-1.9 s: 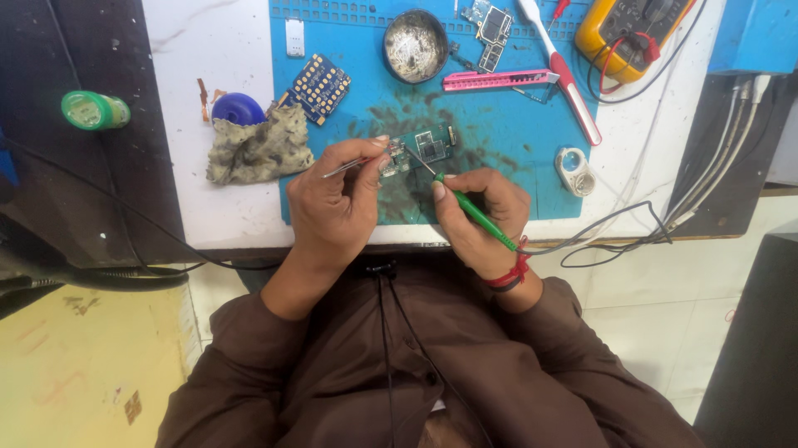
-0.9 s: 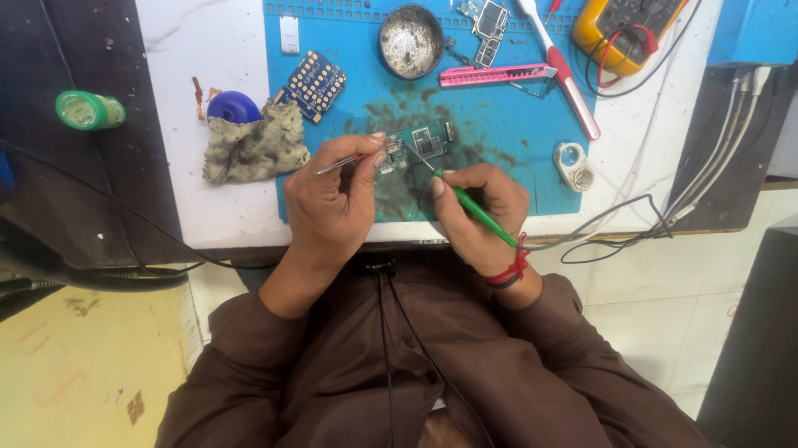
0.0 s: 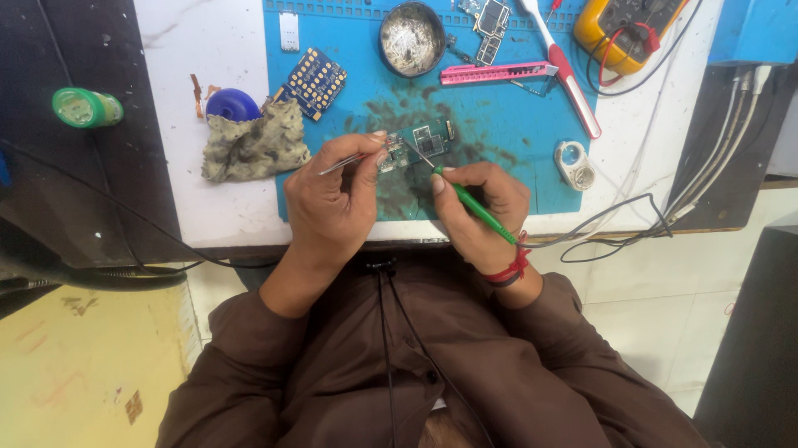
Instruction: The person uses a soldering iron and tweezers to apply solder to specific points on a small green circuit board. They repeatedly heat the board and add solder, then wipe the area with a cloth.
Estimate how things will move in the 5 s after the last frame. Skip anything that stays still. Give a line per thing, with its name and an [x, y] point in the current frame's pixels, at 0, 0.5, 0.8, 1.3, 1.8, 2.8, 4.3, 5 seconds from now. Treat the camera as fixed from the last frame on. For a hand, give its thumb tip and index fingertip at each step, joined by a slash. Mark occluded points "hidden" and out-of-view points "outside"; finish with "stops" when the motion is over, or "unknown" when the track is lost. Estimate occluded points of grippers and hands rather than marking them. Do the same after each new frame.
green soldering iron: [464, 195] [464, 196] [464, 196] [465, 197] [464, 199] [464, 199] [465, 196] [464, 149]
red-handled metal tweezers: [357, 157] [358, 157] [360, 157] [361, 158] [361, 159] [361, 158] [362, 157] [336, 159]
right hand: [439, 178]/[449, 175] [439, 179]/[450, 175] [440, 181]/[451, 178] [439, 181]/[449, 178] [440, 182]/[450, 181] [440, 182]/[451, 181] [441, 180]/[451, 175] [453, 169]/[454, 120]

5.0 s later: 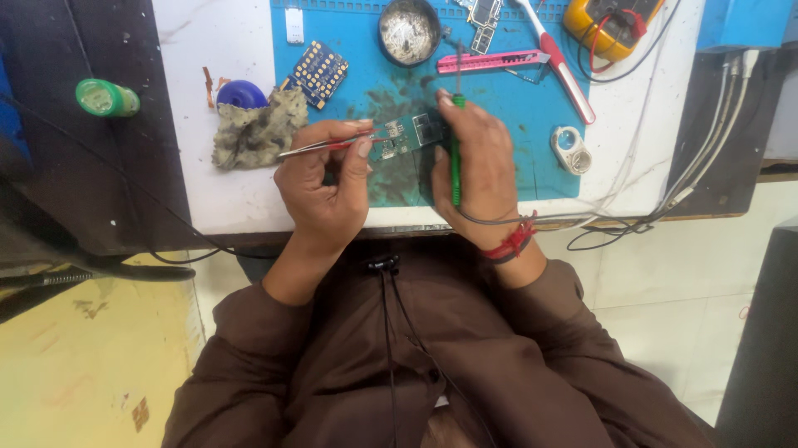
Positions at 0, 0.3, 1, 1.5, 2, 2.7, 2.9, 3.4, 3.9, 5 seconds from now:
green soldering iron: [456, 134] [455, 131] [442, 128] [443, 124] [434, 123] [429, 128] [471, 138] [462, 197] [454, 199] [455, 202]
red-handled metal tweezers: [334, 144] [326, 154] [311, 154] [310, 152] [312, 152] [313, 150] [332, 143] [354, 145] stops
small green circuit board: [408, 134] [413, 132] [420, 147] [413, 147] [409, 144] [388, 133] stops
left hand: [364, 141]/[354, 128] [354, 148]/[341, 136] [332, 148]/[315, 133] [332, 148]/[312, 133] [332, 148]/[318, 134] [337, 143]/[321, 130] [358, 140]/[349, 127] [378, 143]/[370, 136] stops
right hand: [447, 156]/[446, 105] [441, 151]/[445, 102] [449, 151]/[425, 110] [453, 145]/[419, 101] [446, 146]/[411, 108] [399, 150]/[408, 107] [442, 145]/[462, 99] [439, 184]/[450, 178] [432, 184]/[443, 181] [433, 185]/[443, 184]

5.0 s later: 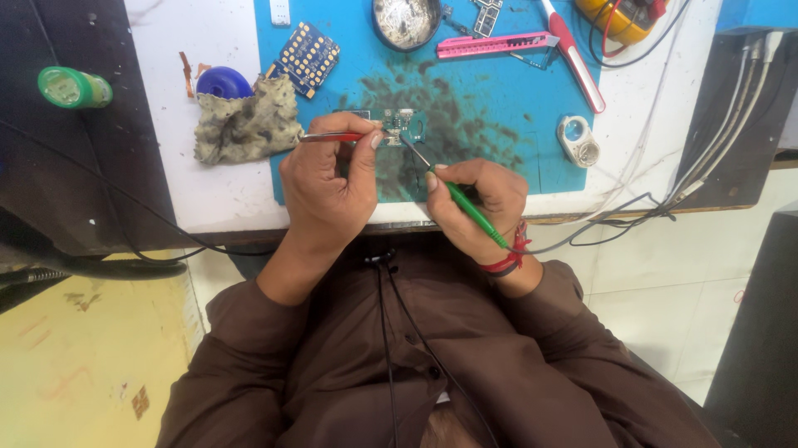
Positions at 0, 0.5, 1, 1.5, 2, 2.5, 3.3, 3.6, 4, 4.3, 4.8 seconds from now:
green soldering iron: [456, 194] [458, 194] [464, 199] [465, 195] [459, 195] [469, 187] [475, 189] [478, 188] [477, 187] [462, 189] [458, 189]
red-handled metal tweezers: [348, 137] [347, 137] [346, 138] [346, 136] [319, 119] [344, 141] stops
left hand: [376, 131]/[366, 126] [376, 132]/[366, 126] [376, 132]/[365, 123] [374, 130]/[362, 122] [347, 109]/[335, 101] [372, 137]/[364, 124] stops
right hand: [433, 176]/[444, 175] [435, 176]/[446, 174] [440, 178]/[450, 178] [443, 175]/[454, 173] [436, 175]/[447, 175] [448, 172]/[459, 166] [453, 169]/[462, 169] [454, 167]/[465, 167] [453, 168]/[463, 169] [437, 173]/[448, 170] [435, 174]/[446, 170]

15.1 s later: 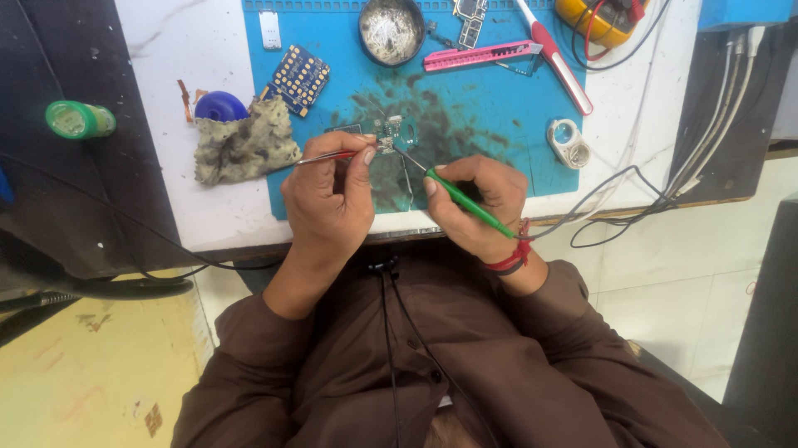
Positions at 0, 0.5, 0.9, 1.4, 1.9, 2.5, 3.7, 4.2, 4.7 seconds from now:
red-handled metal tweezers: [343, 154] [343, 154] [343, 155] [343, 154] [329, 129] [353, 17] [344, 21] [319, 100] [346, 165]
left hand: [369, 147]/[358, 139] [368, 147]/[359, 140] [369, 146]/[360, 140] [368, 146]/[360, 140] [360, 122]/[350, 109] outside [371, 16]/[367, 16] [356, 90]/[349, 87] [369, 153]/[361, 148]

